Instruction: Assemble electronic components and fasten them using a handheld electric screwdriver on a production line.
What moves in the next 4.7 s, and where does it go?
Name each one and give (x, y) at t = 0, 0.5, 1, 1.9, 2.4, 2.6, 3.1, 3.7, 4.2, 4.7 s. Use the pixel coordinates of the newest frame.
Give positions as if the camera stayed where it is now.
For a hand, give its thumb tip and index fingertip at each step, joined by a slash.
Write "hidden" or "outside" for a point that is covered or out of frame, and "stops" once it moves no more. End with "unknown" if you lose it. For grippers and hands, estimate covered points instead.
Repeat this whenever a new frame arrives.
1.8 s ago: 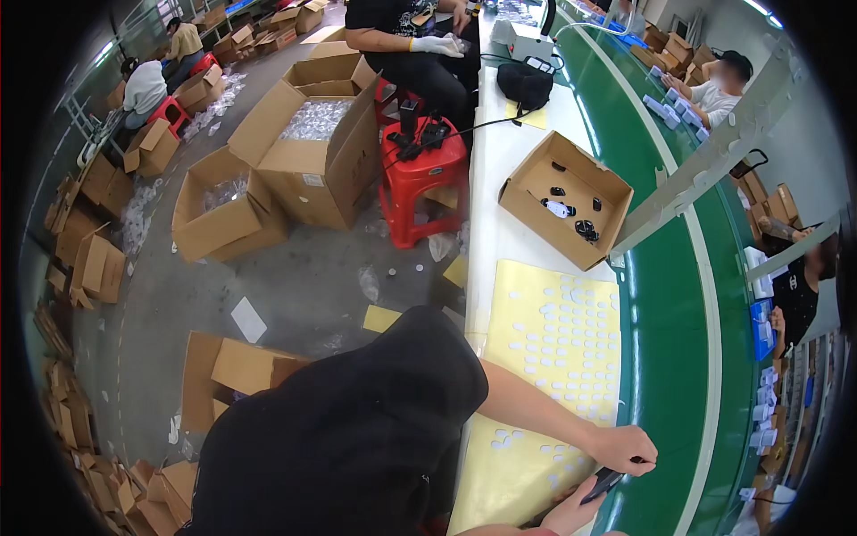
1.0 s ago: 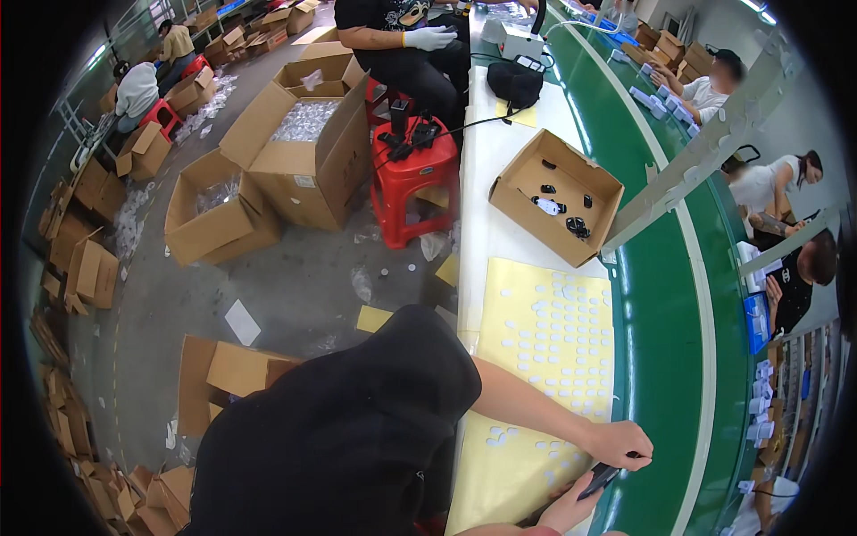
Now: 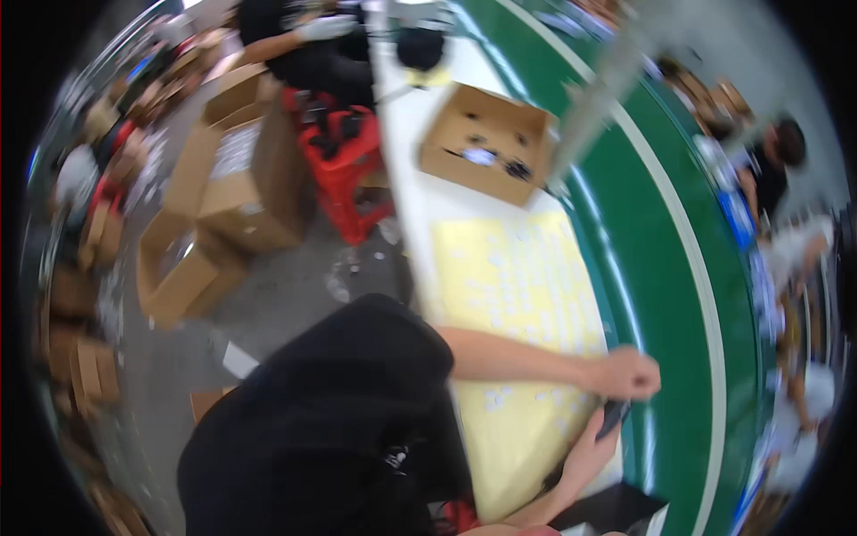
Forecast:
black electric screwdriver: (601, 431) (605, 420) (600, 417) (601, 418) (603, 416) (606, 417) (606, 418) (606, 417) (606, 416) (618, 420)
left hand: (649, 391)/(641, 388) (655, 380)/(644, 384) stops

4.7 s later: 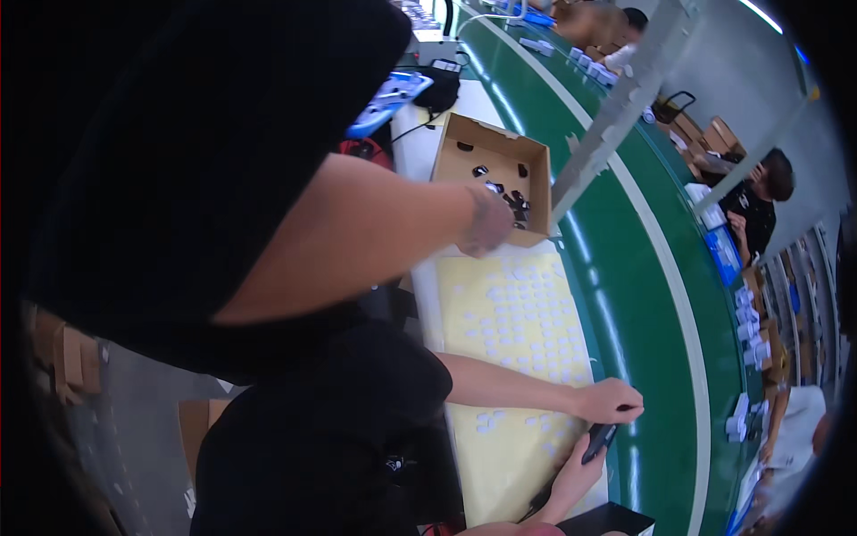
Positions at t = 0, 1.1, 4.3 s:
black electric screwdriver: (591, 452) (567, 457) (566, 457)
left hand: (639, 412)/(626, 413) (621, 414)/(606, 413) (620, 413)/(606, 414)
right hand: (586, 434)/(589, 438) (564, 439)/(563, 445) (564, 438)/(565, 445)

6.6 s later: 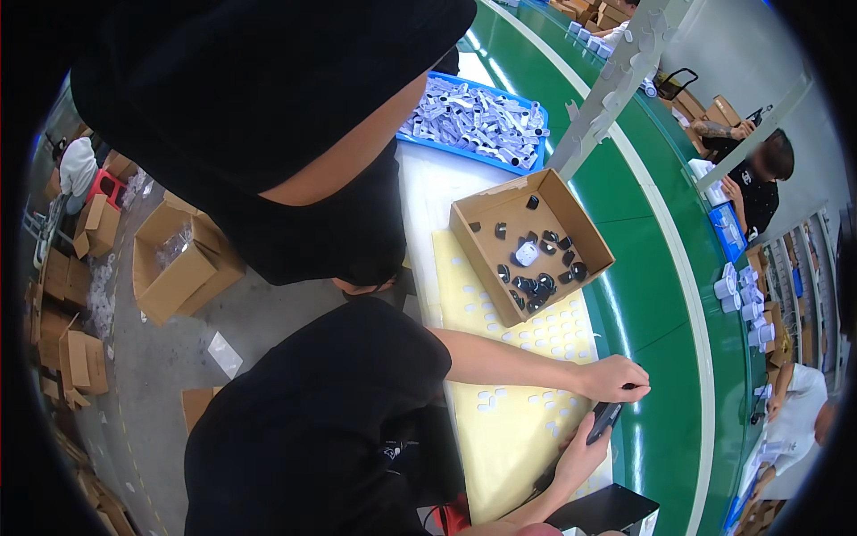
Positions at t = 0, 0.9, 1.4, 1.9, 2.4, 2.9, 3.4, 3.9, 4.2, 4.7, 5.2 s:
black electric screwdriver: (595, 433) (595, 432) (597, 436) (614, 428) (613, 436) outside outside outside outside outside outside
lavender handheld fan: hidden (552, 424) (552, 424) (552, 424) (555, 424) (582, 478) (587, 506) outside outside (562, 528) (560, 528)
left hand: (644, 393)/(630, 394) (644, 392)/(630, 393) (645, 397)/(634, 397) (625, 374)/(639, 381) (516, 413)/(529, 438) (557, 483)/(594, 471) (571, 523)/(598, 506) outside outside outside/(574, 534) outside/(567, 535)
right hand: (592, 415)/(590, 423) (592, 415)/(590, 422) (596, 418)/(601, 425) (615, 408)/(606, 419) (608, 421)/(607, 424) outside outside outside outside unknown

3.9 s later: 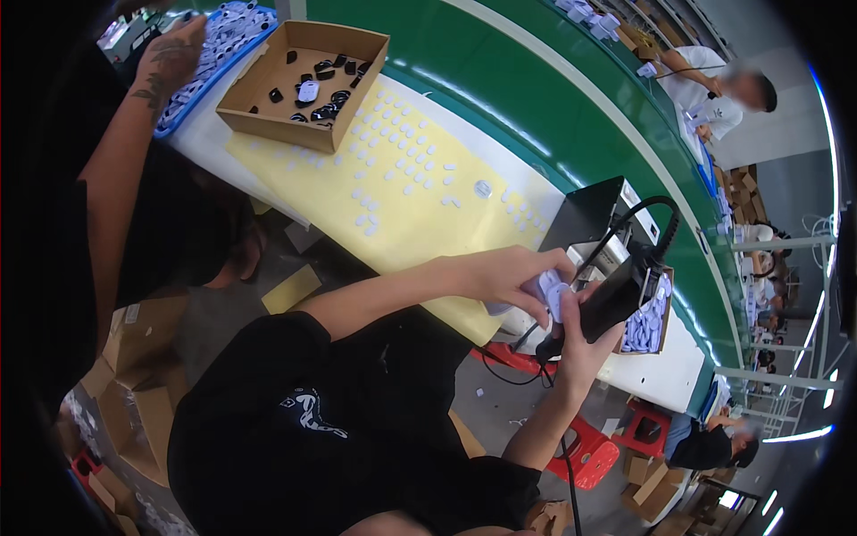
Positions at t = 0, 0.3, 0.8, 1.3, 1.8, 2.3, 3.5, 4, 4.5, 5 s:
black electric screwdriver: (609, 303) (595, 288) (687, 315) (674, 291) (684, 329) (717, 256) (692, 249) (681, 294) (673, 328) (712, 297)
lavender handheld fan: (538, 291) (544, 302) (543, 268) (541, 269) (542, 267) (549, 271) stops
left hand: (542, 327)/(569, 277) (547, 337)/(573, 284) (558, 292)/(565, 267) (554, 300)/(560, 272) (560, 299)/(567, 271) stops
right hand: (569, 292)/(585, 293) (558, 292)/(574, 294) (724, 334)/(706, 291) (687, 315)/(666, 269) (697, 364)/(669, 304) (751, 314)/(691, 222) (745, 301)/(679, 215) (701, 319)/(669, 272) (694, 352)/(663, 303) (751, 376)/(714, 266)

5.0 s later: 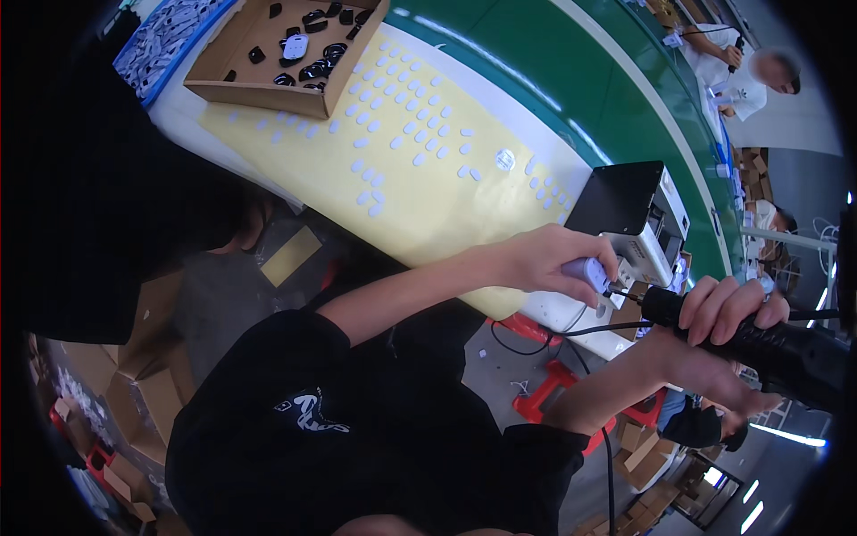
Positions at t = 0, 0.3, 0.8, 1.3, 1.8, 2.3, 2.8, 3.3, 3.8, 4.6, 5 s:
black electric screwdriver: (750, 343) (751, 330) (743, 361) (732, 367) (749, 330) (749, 322) (743, 331) (735, 333) (754, 336) (669, 340) (660, 308)
lavender handheld fan: (583, 273) (576, 270) (589, 261) (590, 264) (585, 275) (581, 277) (579, 281) (574, 282) (585, 281) (622, 232) (606, 105)
left hand: (594, 305)/(607, 277) (596, 299)/(601, 286) (596, 296)/(599, 290) (591, 304)/(597, 292) (590, 314)/(607, 279) (588, 315)/(599, 284) (586, 316)/(598, 286) (586, 316)/(596, 290) (580, 310)/(589, 287) (611, 203)/(619, 173) (622, 69)/(616, 48)
right hand: (765, 431)/(759, 312) (769, 421)/(759, 297) (746, 449)/(756, 333) (732, 453)/(746, 339) (766, 434)/(761, 297) (774, 411)/(750, 286) (763, 422)/(743, 292) (755, 429)/(737, 293) (749, 423)/(728, 295) (664, 371)/(647, 316) (639, 333)/(624, 294)

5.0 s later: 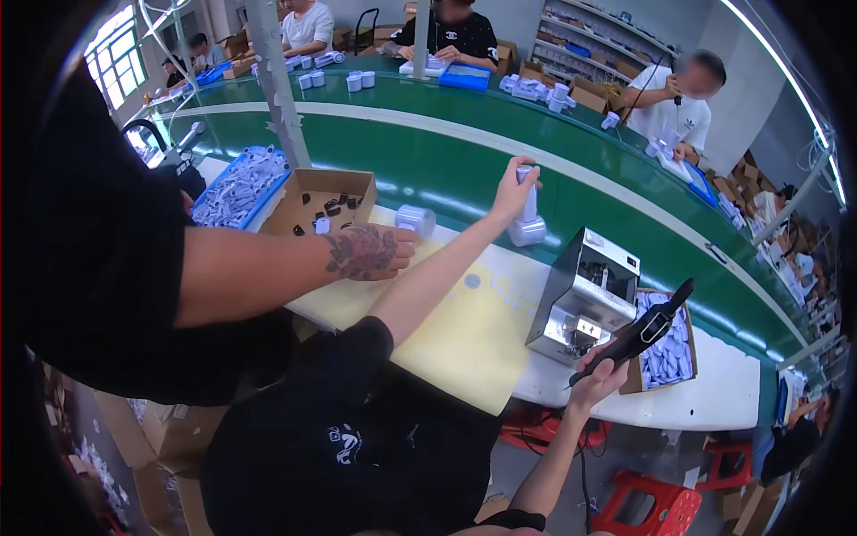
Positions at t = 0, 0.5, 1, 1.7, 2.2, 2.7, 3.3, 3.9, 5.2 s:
black electric screwdriver: (635, 338) (643, 353) (678, 350) (701, 351) (590, 309) (678, 315) (664, 320) (671, 327) (599, 263)
lavender handheld fan: (412, 226) (412, 226) (407, 232) (431, 236) (526, 340) (527, 332) stops
left hand: (540, 174)/(533, 160) (503, 221)/(531, 210) (379, 269)/(414, 267) (448, 260)/(443, 230) (535, 379)/(545, 317) (538, 351)/(546, 323) (537, 350)/(543, 326) (539, 353)/(546, 326) (543, 363)/(549, 329)
right hand: (614, 364)/(603, 346) (633, 369)/(618, 354) (665, 362)/(674, 363) (670, 350)/(674, 357) (545, 331)/(559, 342) (705, 315)/(660, 299) (681, 328)/(644, 305) (723, 369)/(665, 303) (665, 280)/(600, 245)

